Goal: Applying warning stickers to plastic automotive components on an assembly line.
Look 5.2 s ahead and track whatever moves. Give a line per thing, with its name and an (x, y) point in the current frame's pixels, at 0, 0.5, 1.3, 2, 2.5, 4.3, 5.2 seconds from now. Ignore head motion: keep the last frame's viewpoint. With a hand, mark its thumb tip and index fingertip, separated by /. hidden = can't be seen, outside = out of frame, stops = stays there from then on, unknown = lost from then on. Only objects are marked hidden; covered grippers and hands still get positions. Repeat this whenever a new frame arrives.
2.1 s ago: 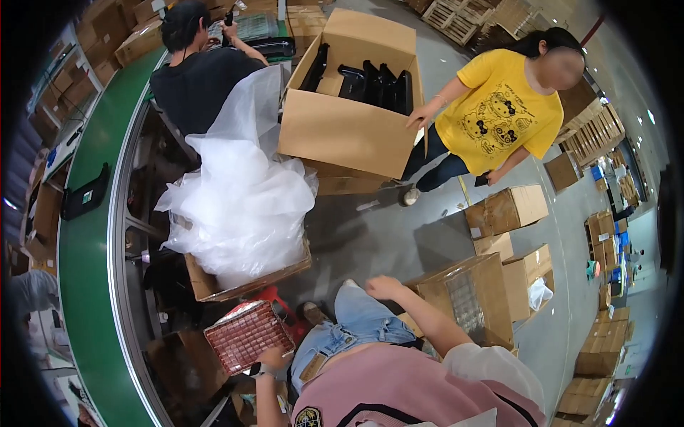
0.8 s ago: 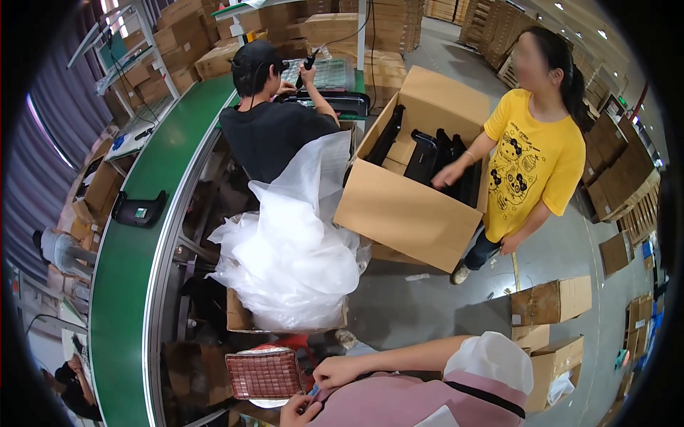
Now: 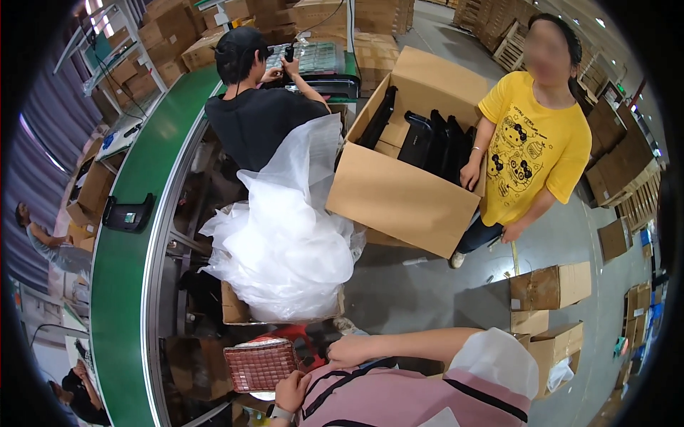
left hand: (310, 376)/(305, 378) (297, 393)/(295, 393) (283, 397)/(278, 394) (269, 408)/(265, 407) (288, 420)/(288, 422) outside outside
right hand: (333, 368)/(339, 359) (335, 347)/(338, 348) (330, 366)/(339, 361) (355, 350)/(359, 356) (360, 361)/(369, 356) (378, 335)/(371, 331) (323, 343)/(322, 338)

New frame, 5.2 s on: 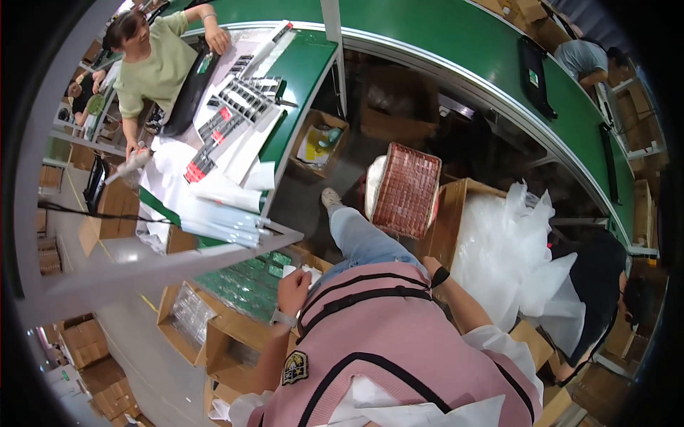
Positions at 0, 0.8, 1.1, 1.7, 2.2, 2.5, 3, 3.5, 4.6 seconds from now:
red stool with woven cushion: (406, 192) (413, 192) (405, 200) (410, 181) (419, 168) stops
sheet of red and black warning stickers: (212, 149) (212, 149) (212, 149) (212, 149) (212, 149) (212, 149) (212, 149) (213, 158) (246, 168)
left hand: (306, 274)/(304, 282) (313, 151)/(313, 128) (312, 152)/(310, 147) (325, 135)/(322, 137) (330, 142)/(328, 142) (338, 160)/(335, 160) (276, 165)/(268, 162) (264, 173)/(249, 170) (256, 179)/(246, 174)
right hand: (412, 269)/(414, 267) (419, 202)/(448, 192) (411, 214)/(439, 197) (343, 182)/(356, 174) (409, 162)/(414, 163) (385, 156)/(381, 152) (269, 135)/(261, 134) (241, 142)/(230, 137) (269, 165)/(260, 163)

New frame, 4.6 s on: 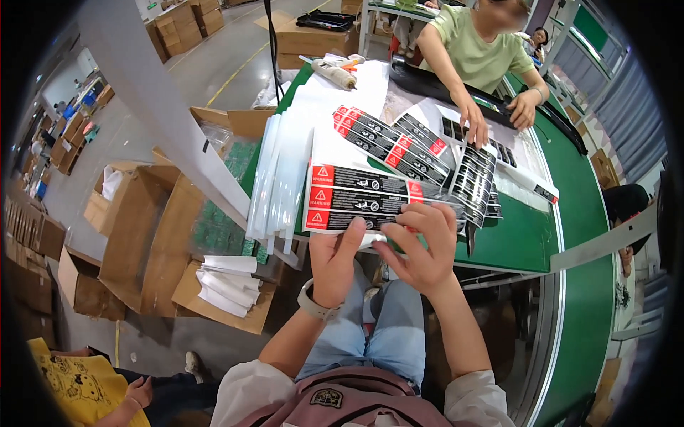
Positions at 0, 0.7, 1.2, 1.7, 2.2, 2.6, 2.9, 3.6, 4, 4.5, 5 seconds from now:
sheet of red and black warning stickers: (374, 199) (386, 222) (382, 223) (394, 214) (396, 209) (335, 148) (370, 135) stops
red and black warning sticker: hidden hidden hidden hidden (414, 247) (590, 319) (582, 382) (539, 385) (505, 331) (410, 327) (370, 328)
black plastic panel with circuit board: (577, 412) (577, 412) (577, 412) (577, 412) (577, 412) (577, 412) (582, 400) outside (449, 424) (400, 352) (390, 325)
left hand: (359, 224)/(364, 204) (379, 245)/(395, 223) (384, 237)/(397, 215) (375, 223)/(401, 213) (375, 217)/(370, 213) (330, 143)/(319, 125) (426, 185)/(418, 165) (470, 362)/(506, 331) (334, 350)/(374, 351) (355, 334)/(346, 319) (334, 308)/(344, 309)
right hand: (387, 240)/(389, 227) (416, 244)/(430, 233) (421, 239)/(432, 231) (427, 232)/(434, 228) (431, 260)/(437, 258) (557, 349)/(588, 344) (544, 407)/(572, 399) (492, 421)/(532, 412) (509, 380)/(517, 365) (418, 368)/(436, 334) (403, 334)/(404, 331)

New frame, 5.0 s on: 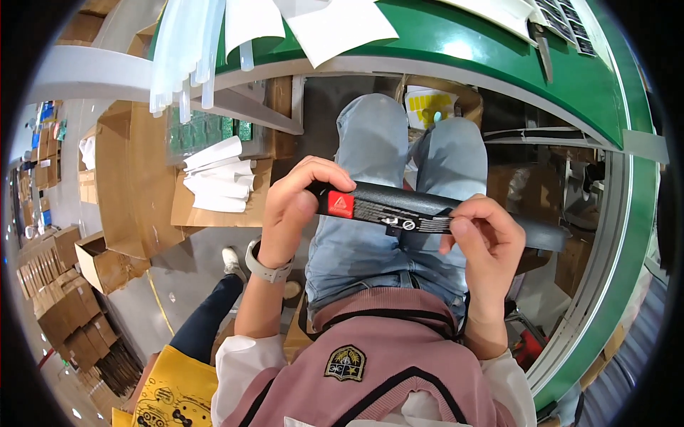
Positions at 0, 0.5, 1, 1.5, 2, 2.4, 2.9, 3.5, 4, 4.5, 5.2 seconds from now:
sheet of red and black warning stickers: outside outside outside outside outside outside outside outside outside outside (554, 83)
red and black warning sticker: (389, 215) (387, 220) (386, 219) (379, 222) (379, 225) (371, 224) (371, 209) hidden hidden hidden hidden
black plastic panel with circuit board: (427, 211) (426, 214) (424, 210) (418, 214) (423, 217) (419, 215) (480, 232) (580, 259) (628, 266) hidden hidden
left hand: (315, 189)/(340, 184) (347, 196)/(329, 207) (343, 200)/(324, 209) (338, 205)/(303, 216) (334, 204)/(301, 218) (327, 201)/(300, 219) (321, 183)/(301, 203) (287, 161)/(289, 169) (345, 50)/(343, 39) outside (561, 137)/(569, 107)
right hand: (450, 222)/(452, 217) (439, 224)/(447, 228) (434, 224)/(445, 228) (432, 227)/(441, 229) (428, 230)/(440, 232) (413, 237)/(441, 206) (535, 251)/(544, 220) (575, 351)/(569, 352) (616, 280)/(608, 275) (619, 214)/(628, 207) (556, 149)/(599, 137)

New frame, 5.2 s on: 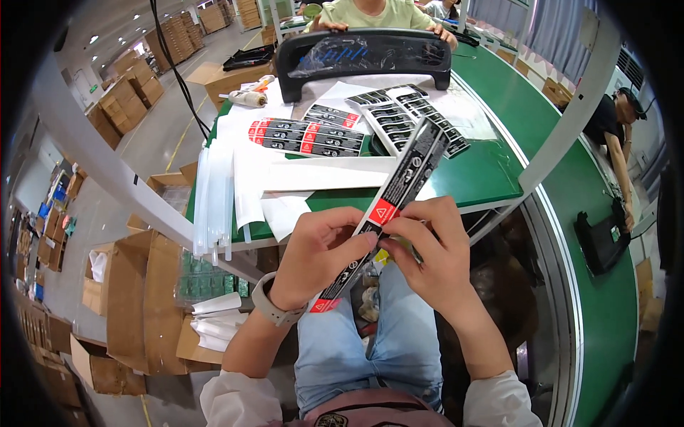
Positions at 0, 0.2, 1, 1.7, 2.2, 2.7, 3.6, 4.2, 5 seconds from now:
sheet of red and black warning stickers: (383, 211) (383, 220) (376, 220) (288, 160) (288, 160) (288, 160) (288, 160) (288, 160) hidden
red and black warning sticker: hidden hidden (382, 239) hidden (613, 367) (601, 275) (514, 271) (353, 333) (332, 321)
black plastic panel with circuit board: hidden hidden hidden hidden (606, 388) (596, 339) (386, 310) (368, 309) (355, 308)
left hand: (372, 238)/(380, 221) (373, 238)/(385, 233) (363, 221)/(374, 219) (425, 237)/(424, 237) outside (562, 306)/(562, 310) (310, 306)/(325, 286) (299, 300)/(306, 291) (307, 317)/(295, 320)
right hand: (391, 243)/(392, 224) (389, 246)/(393, 234) (399, 255)/(404, 247) (600, 377)/(623, 374) (578, 403)/(608, 387) (531, 351)/(582, 335) (498, 309)/(500, 288) (391, 330)/(395, 315) (365, 316)/(373, 317)

